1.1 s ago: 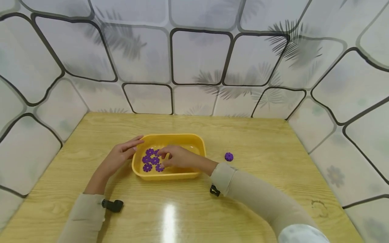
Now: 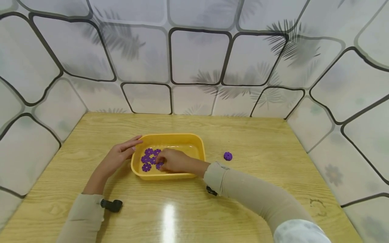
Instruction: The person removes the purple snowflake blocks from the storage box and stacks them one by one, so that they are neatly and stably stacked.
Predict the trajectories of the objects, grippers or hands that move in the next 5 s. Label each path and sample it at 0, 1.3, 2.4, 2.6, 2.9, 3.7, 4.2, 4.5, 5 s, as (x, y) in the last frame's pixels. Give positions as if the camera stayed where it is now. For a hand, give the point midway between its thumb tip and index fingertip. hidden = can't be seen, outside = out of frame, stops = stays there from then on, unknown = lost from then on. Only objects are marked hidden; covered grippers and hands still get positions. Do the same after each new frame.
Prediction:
purple snowflake block: (159, 166) (162, 154) (167, 151) (172, 149) (185, 146) (223, 144) (230, 155) stops
right hand: (158, 167) (159, 154) (165, 152) (171, 150) (183, 146) (221, 144) (229, 154) stops

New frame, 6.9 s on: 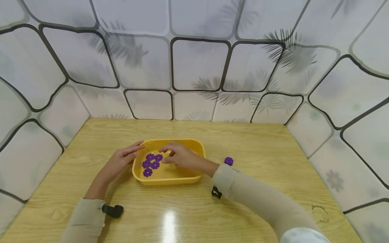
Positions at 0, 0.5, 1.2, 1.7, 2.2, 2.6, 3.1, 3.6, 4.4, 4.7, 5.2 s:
purple snowflake block: (159, 158) (159, 158) (160, 160) (161, 161) (161, 159) (162, 160) (160, 156) (166, 153) (188, 147) (206, 144) (229, 155)
right hand: (161, 156) (157, 156) (158, 160) (159, 161) (159, 160) (159, 162) (157, 157) (163, 155) (186, 148) (203, 146) (226, 155)

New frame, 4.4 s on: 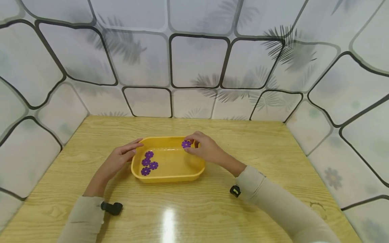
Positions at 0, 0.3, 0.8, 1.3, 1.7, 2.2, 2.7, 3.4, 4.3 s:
purple snowflake block: (187, 144) (205, 142) (228, 153) (228, 157) stops
right hand: (185, 146) (202, 143) (225, 153) (227, 156) (226, 157) (226, 158) (226, 148) (175, 148) (152, 164)

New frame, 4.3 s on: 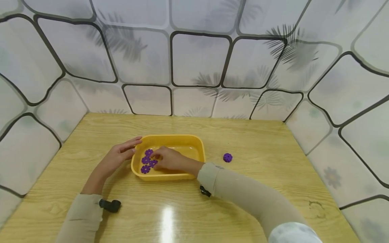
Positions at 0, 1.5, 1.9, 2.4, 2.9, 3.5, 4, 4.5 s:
purple snowflake block: (154, 163) (154, 163) (154, 164) (155, 162) (158, 154) (181, 147) (214, 147) (228, 152)
right hand: (152, 162) (152, 164) (152, 165) (152, 164) (155, 155) (179, 150) (211, 149) (225, 152)

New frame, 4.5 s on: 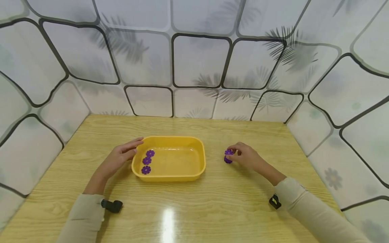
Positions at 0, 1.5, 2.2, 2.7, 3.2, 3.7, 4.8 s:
purple snowflake block: (146, 170) (146, 170) (146, 170) (146, 170) (146, 170) (145, 170) (161, 154)
right hand: (226, 153) (222, 147) (169, 150) (149, 161) (146, 168) (146, 169) (160, 153)

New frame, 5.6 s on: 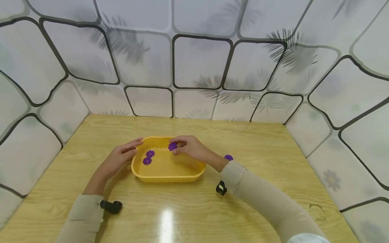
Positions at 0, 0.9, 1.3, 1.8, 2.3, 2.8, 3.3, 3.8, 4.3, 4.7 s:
purple snowflake block: (173, 146) (183, 140) (207, 141) (230, 151) (229, 157) stops
right hand: (171, 147) (182, 140) (206, 140) (229, 150) (228, 155) (228, 156) (219, 143) (160, 154) (147, 159) (147, 162)

